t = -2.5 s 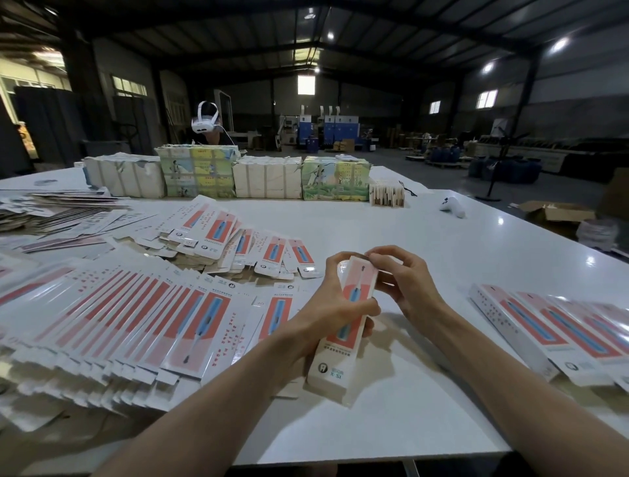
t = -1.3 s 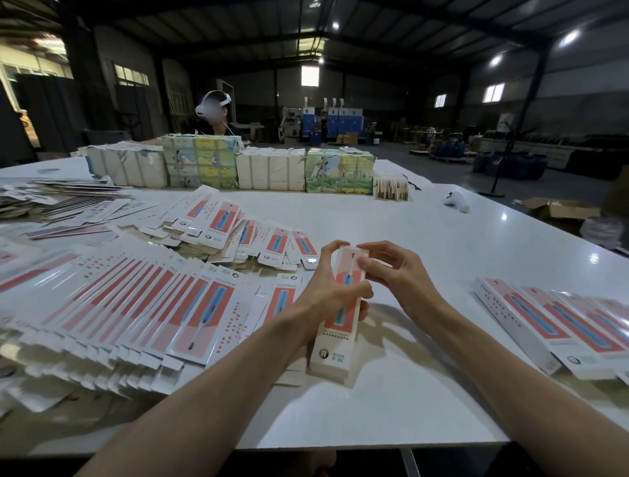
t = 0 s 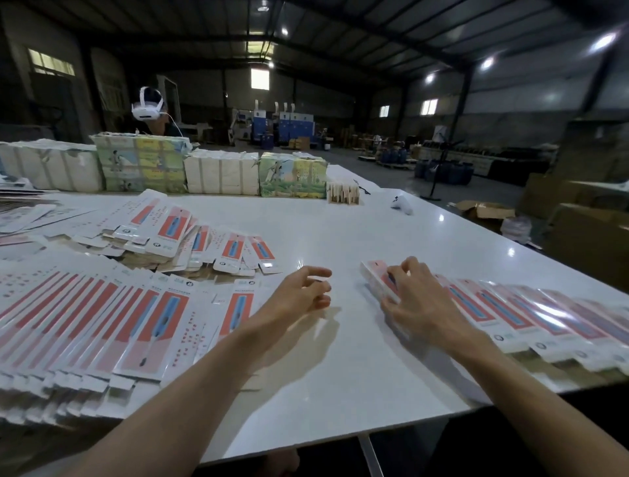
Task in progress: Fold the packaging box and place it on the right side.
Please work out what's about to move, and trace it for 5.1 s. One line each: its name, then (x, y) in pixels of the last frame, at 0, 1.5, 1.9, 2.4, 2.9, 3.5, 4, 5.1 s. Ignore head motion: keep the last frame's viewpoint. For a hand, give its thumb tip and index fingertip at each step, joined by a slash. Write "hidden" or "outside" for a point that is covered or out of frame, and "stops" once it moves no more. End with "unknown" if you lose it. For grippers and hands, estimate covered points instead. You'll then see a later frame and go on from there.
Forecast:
white and red packaging box: (398, 290) (464, 306) stops
white and red packaging box: (162, 323) (162, 323) (168, 320) (209, 260) (311, 278) (285, 266) (301, 299) (303, 292)
left hand: (326, 284)/(331, 275) (256, 292)/(225, 298) (204, 347)/(160, 321) (221, 272)/(199, 251) (314, 272)/(305, 267) (270, 240)/(285, 247) (287, 253)/(313, 269) (287, 247)/(312, 275)
right hand: (378, 298)/(386, 276) (320, 283)/(317, 291) (321, 285)/(316, 293) (321, 280)/(313, 286) (342, 254)/(333, 257) (304, 273)/(314, 275) (321, 252)/(320, 240) (315, 251)/(322, 240)

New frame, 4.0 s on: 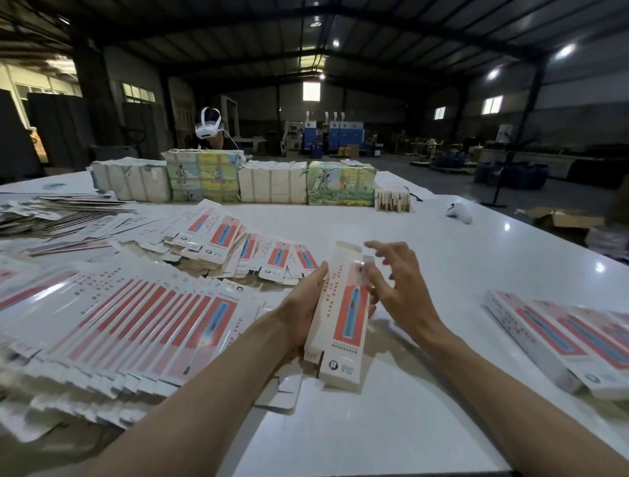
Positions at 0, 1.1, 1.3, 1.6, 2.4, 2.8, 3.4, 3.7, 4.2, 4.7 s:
left hand: (330, 263)/(357, 281) (331, 258)/(357, 287) (331, 260)/(333, 262) (366, 264)/(348, 246) (383, 311)/(363, 267) (382, 315)/(363, 268) (374, 305)/(354, 260) (370, 301)/(347, 258) (375, 294)/(347, 256) (333, 250)/(347, 265)
right hand: (366, 264)/(365, 251) (359, 263)/(368, 251) (361, 260)/(371, 247) (364, 260)/(365, 248) (377, 268)/(365, 262) (376, 266)/(368, 266) (373, 264)/(363, 263) (362, 269)/(358, 261) (366, 266)/(361, 261) (335, 284)/(338, 278)

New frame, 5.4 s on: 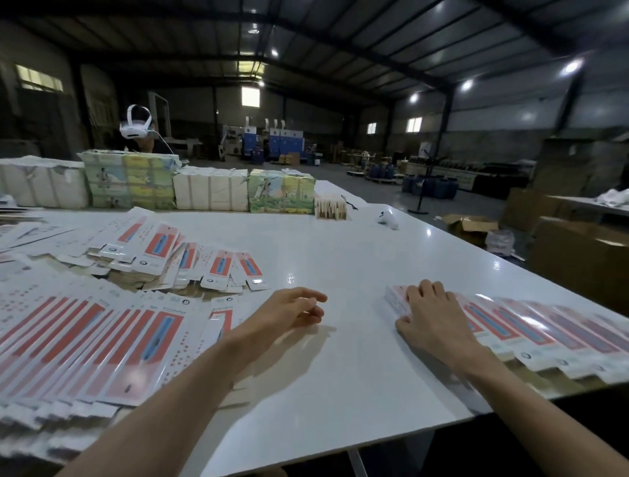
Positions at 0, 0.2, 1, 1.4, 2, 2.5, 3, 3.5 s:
white and red packaging box: (428, 320) (450, 322) (448, 317) stops
white and red packaging box: (155, 345) (155, 345) (155, 345) (167, 352) (284, 279) (319, 264) (270, 292) (287, 318)
left hand: (312, 301)/(325, 301) (313, 303)/(326, 304) (241, 301)/(217, 297) (184, 379)/(142, 351) (273, 279)/(271, 264) (247, 247)/(257, 267) (238, 255)/(273, 261) (275, 264)/(305, 287)
right hand: (399, 313)/(408, 294) (427, 314)/(434, 295) (313, 295)/(307, 294) (312, 300)/(303, 301) (343, 257)/(325, 272) (347, 267)/(353, 266) (282, 307)/(299, 307) (318, 266)/(318, 253)

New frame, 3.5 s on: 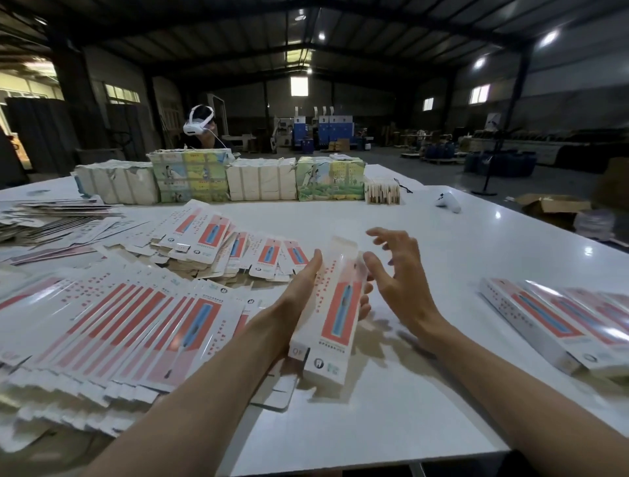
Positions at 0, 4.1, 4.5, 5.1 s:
white and red packaging box: (333, 311) (336, 315) (343, 301) (465, 305)
right hand: (368, 254)/(368, 241) (358, 266)/(353, 259) (344, 270)/(336, 266) (438, 307)/(450, 283)

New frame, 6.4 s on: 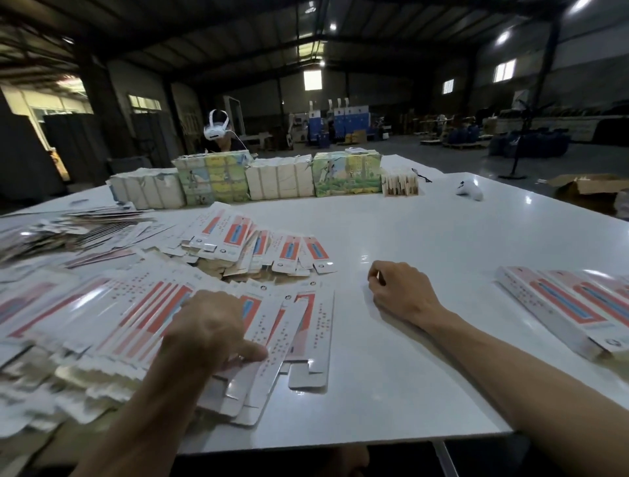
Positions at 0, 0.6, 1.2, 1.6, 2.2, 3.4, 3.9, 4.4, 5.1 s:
white and red packaging box: (241, 325) (284, 284) (380, 237) (333, 271) (358, 298) (356, 288) (354, 296) (357, 307) (357, 308)
left hand: (268, 353)/(233, 334) (283, 271)/(284, 266) (299, 227)/(321, 247) (305, 245)/(335, 247) (344, 252)/(366, 274) (348, 248)/(356, 249) (384, 267)/(357, 237) (392, 285)/(368, 248) (392, 292)/(369, 248)
right hand: (378, 276)/(375, 283) (374, 266)/(368, 278) (412, 239)/(418, 241) (351, 279)/(361, 281) (370, 258)/(368, 250) (371, 247)/(378, 237) (374, 250)/(369, 244) (392, 252)/(389, 241) (386, 250)/(379, 251)

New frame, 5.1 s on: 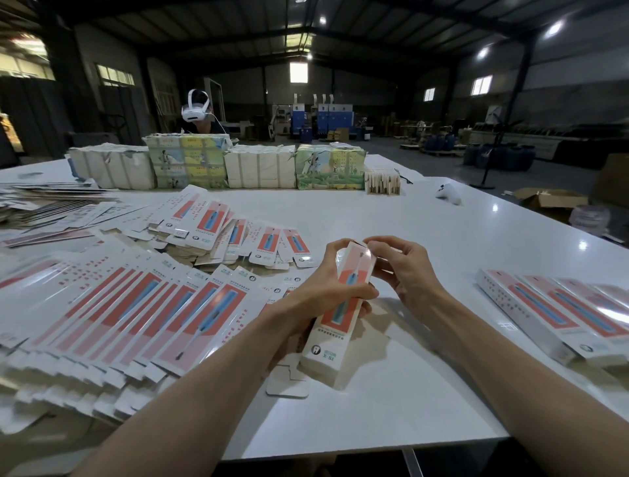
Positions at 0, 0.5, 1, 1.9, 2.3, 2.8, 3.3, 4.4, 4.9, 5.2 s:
white and red packaging box: (340, 306) (339, 305) (336, 303) (345, 289) (415, 269) (533, 312) (547, 313) stops
white and red packaging box: (195, 304) (195, 304) (195, 304) (195, 304) (195, 304) (195, 304) (195, 304) (217, 310) (302, 256) (360, 267)
left hand: (376, 290)/(355, 243) (375, 285)/(354, 236) (371, 278)/(346, 238) (326, 233)/(346, 253) (348, 239)/(362, 256) (364, 264)/(375, 267) (346, 263)/(365, 262) (223, 339)/(195, 295) (284, 251)/(280, 239) (349, 258)/(343, 254)
right hand: (371, 246)/(364, 248) (376, 247)/(361, 246) (358, 248)/(355, 242) (334, 263)/(333, 259) (398, 275)/(409, 252) (512, 303)/(518, 278) (365, 267)/(367, 275) (362, 277)/(359, 284) (362, 258)/(357, 269) (427, 226)/(382, 241)

